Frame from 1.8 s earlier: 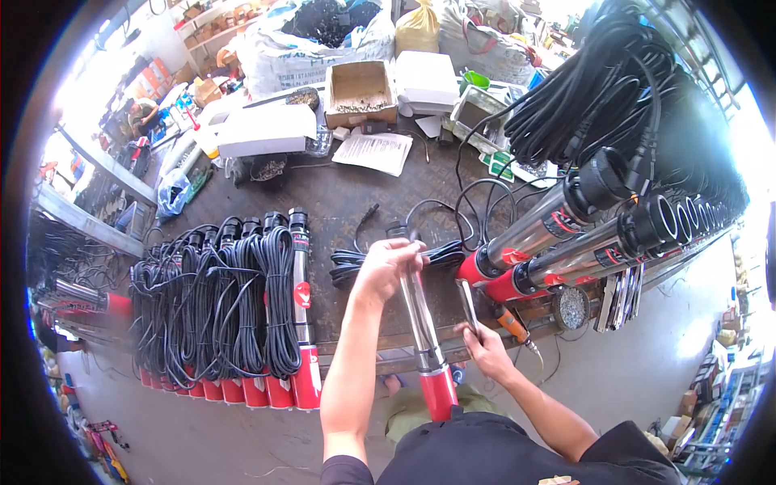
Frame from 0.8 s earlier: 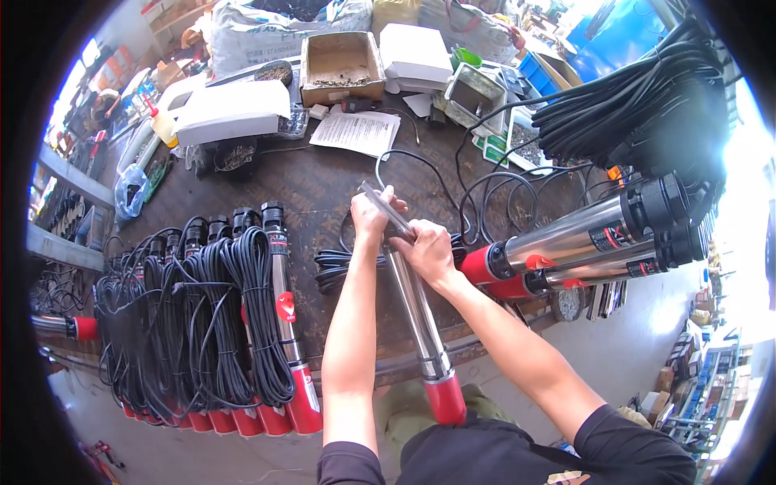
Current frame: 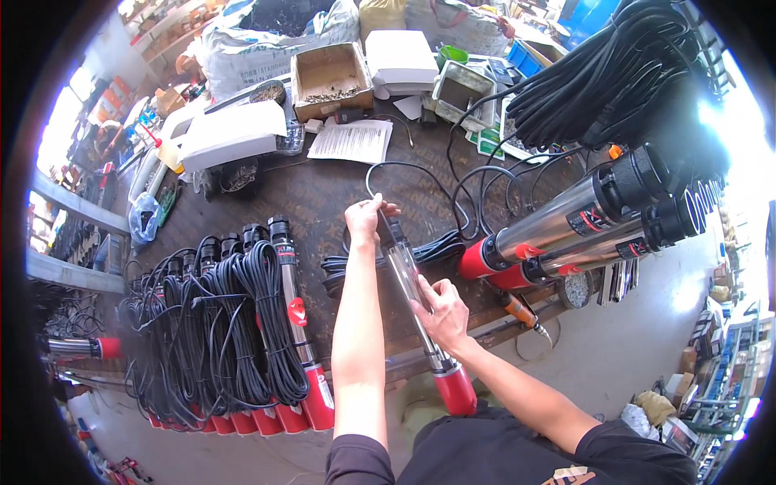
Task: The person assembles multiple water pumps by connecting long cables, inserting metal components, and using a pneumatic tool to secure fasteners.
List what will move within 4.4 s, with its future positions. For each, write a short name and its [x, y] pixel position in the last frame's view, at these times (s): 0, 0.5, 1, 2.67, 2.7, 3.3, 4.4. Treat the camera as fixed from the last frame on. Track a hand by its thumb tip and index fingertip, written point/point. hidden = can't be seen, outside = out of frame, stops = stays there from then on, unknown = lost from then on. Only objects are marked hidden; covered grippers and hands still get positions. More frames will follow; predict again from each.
steel water pump with red base: [424, 315] [421, 322] [423, 325] [435, 326] [435, 326] [430, 327] [430, 331]
narrow metal strip: [409, 276] [413, 290] [416, 305] [416, 288] [416, 288] [414, 292] [418, 304]
left hand: [378, 192]/[385, 201] [411, 268]/[386, 271] [405, 265]/[380, 266] [417, 265]/[384, 251] [417, 265]/[383, 251] [413, 265]/[384, 251] [408, 266]/[380, 251]
right hand: [416, 303]/[422, 277] [427, 317]/[431, 291] [577, 287]/[581, 281] [395, 239]/[398, 234] [397, 237]/[400, 232] [402, 242]/[411, 235] [529, 309]/[502, 303]

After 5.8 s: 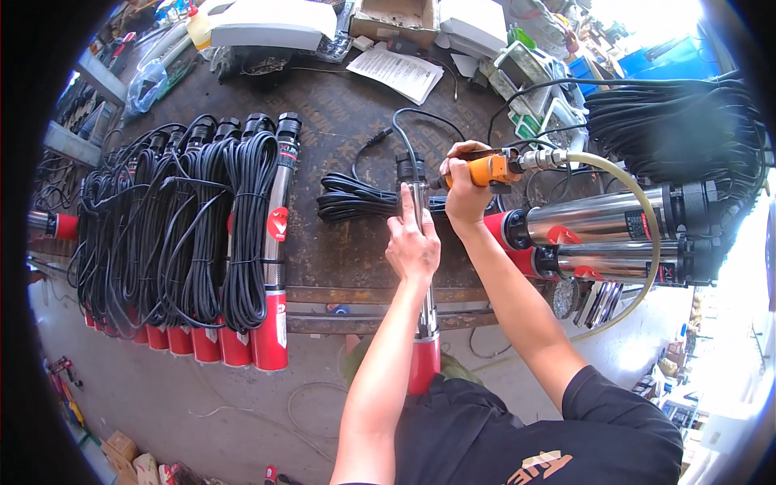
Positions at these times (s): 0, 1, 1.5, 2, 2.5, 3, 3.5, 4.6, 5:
orange pneumatic screwdriver: [485, 170] [488, 167] [484, 172] [479, 165] [471, 158] [474, 153] [495, 207] [552, 391] [591, 390]
left hand: [426, 214]/[402, 187] [425, 214]/[401, 187] [428, 216]/[402, 186] [434, 215]/[411, 185] [439, 214]/[398, 200] [433, 212]/[399, 200] [430, 213]/[399, 203] [562, 290]/[562, 286] [534, 313]/[533, 321]
right hand: [451, 159]/[459, 149] [448, 157]/[457, 148] [451, 159]/[456, 146] [444, 155]/[448, 144] [437, 158]/[440, 152] [439, 150]/[440, 145] [460, 188]/[469, 179] [557, 382]/[569, 380] [595, 378]/[600, 370]

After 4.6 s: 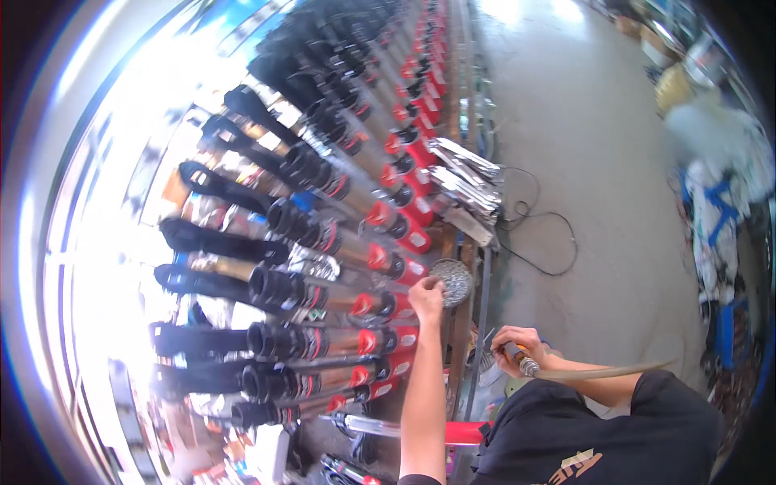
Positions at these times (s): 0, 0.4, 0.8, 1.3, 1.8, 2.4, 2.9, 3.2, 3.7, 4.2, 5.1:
steel water pump with red base: [400, 429] [400, 429] [400, 429] [400, 429] [400, 429] [400, 429] [400, 429] [400, 429] [400, 429] [407, 435] [412, 445]
narrow metal strip: [385, 431] [384, 435] [384, 435] [384, 435] [384, 435] [384, 435] [384, 435] [384, 435] [384, 435] [383, 437] [388, 447]
orange pneumatic screwdriver: [515, 354] [456, 395] [404, 454] [408, 468] [393, 443] [393, 445] [402, 449] [409, 450] [401, 436] [401, 433] [437, 372]
left hand: [442, 282]/[439, 278] [418, 386]/[427, 384] [419, 438]/[423, 430] [426, 435]/[437, 435] [438, 444]/[436, 439] [430, 445]/[437, 441] [431, 442]/[433, 438] [433, 435]/[440, 435] [397, 436]/[405, 439] [402, 420]/[393, 434] [437, 434]/[422, 453]
right hand: [500, 354]/[496, 346] [453, 380]/[447, 369] [415, 433]/[405, 427] [420, 451]/[414, 452] [404, 430]/[396, 426] [406, 433]/[401, 432] [415, 436]/[404, 431] [422, 439]/[413, 434] [412, 431]/[405, 428] [413, 429]/[408, 425] [428, 352]/[431, 375]

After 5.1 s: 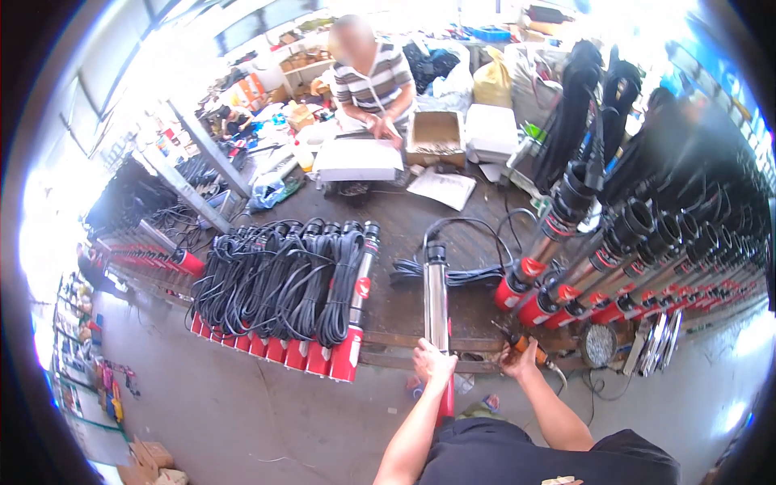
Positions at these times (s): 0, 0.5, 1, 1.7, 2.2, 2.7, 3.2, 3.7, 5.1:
steel water pump with red base: [436, 333] [407, 315] [395, 294] [384, 298] stops
narrow metal strip: [444, 313] [409, 301] hidden hidden hidden hidden hidden hidden hidden
coiled black cable: [449, 275] [441, 277] [391, 258] [361, 252] [363, 283] stops
orange pneumatic screwdriver: [530, 350] [522, 347] [522, 347] [522, 347] [522, 347] [530, 347] [548, 352] stops
steel water pump with red base: [542, 249] [542, 249] [542, 249] [542, 249] [542, 249] [538, 243] [462, 304] [438, 362] [433, 346]
coiled black cable: [570, 115] [570, 115] [570, 115] [570, 115] [570, 115] [570, 115] [570, 115] [565, 103] [448, 248]
left hand: [453, 358]/[424, 343] [427, 349]/[397, 335] [408, 318]/[384, 304] [335, 298]/[340, 289] [373, 329]/[376, 322] [593, 185]/[581, 175] [460, 290]/[454, 278] [416, 438]/[415, 424] [406, 428]/[404, 407]
right hand: [532, 334]/[508, 339] [466, 273]/[461, 263] [457, 230]/[443, 213] [382, 270]/[364, 254] [396, 337]/[406, 312] [524, 353]/[526, 338] [521, 248]/[541, 226] [536, 118]/[559, 123] [467, 209]/[474, 196]

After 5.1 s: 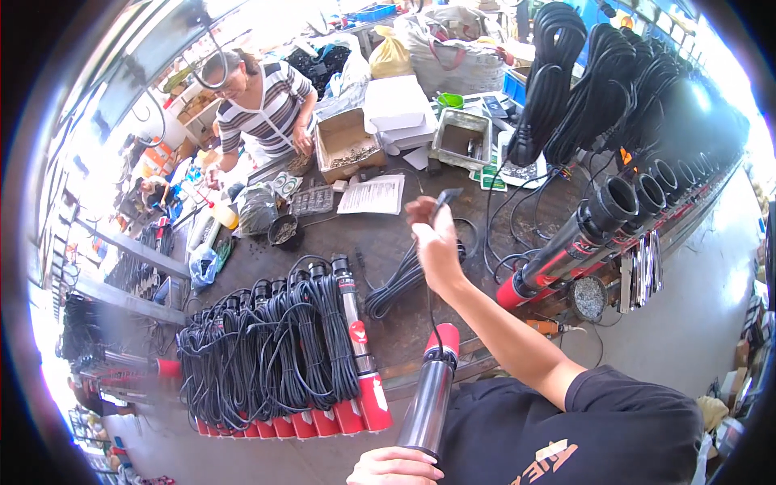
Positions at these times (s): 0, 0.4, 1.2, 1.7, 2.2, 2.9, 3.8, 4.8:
steel water pump with red base: [430, 394] [418, 402] [378, 409] [468, 397] [525, 419] [488, 420] [504, 418] [488, 438]
coiled black cable: [406, 276] [419, 275] [434, 282] stops
narrow metal strip: hidden hidden hidden hidden hidden [637, 286] [513, 328] hidden
left hand: outside outside outside/[299, 478] outside outside [434, 401]/[440, 407] [488, 345]/[494, 322] [465, 406]/[482, 374]
right hand: [411, 226]/[414, 207] [427, 293]/[417, 265] [447, 321]/[440, 323] [462, 315]/[438, 326] [518, 353]/[515, 353] [633, 298]/[635, 302] [471, 349]/[468, 342] [508, 387]/[494, 373]

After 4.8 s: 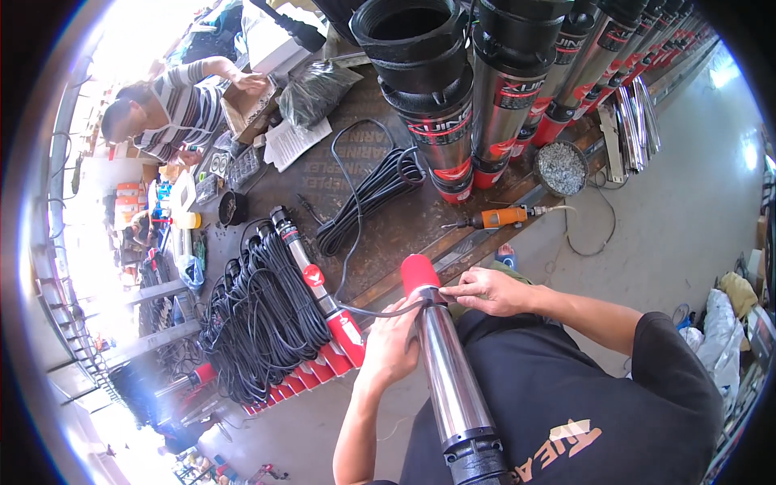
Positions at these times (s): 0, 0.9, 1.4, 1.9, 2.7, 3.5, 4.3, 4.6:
steel water pump with red base: [449, 370] [448, 347] [296, 262] [379, 242] [381, 236] [387, 238] stops
left hand: [414, 338]/[422, 298] [430, 331]/[414, 306] [357, 265]/[357, 257] [411, 241]/[399, 250] [428, 260]/[393, 263] [413, 256]/[409, 247] [426, 246]/[407, 244] [420, 250]/[402, 247]
right hand: [463, 304]/[443, 291] [455, 305]/[400, 307] [366, 277]/[343, 256] [412, 242]/[408, 236] [409, 252]/[414, 235] [407, 251]/[415, 247] [576, 157]/[578, 153] [483, 204]/[486, 193]

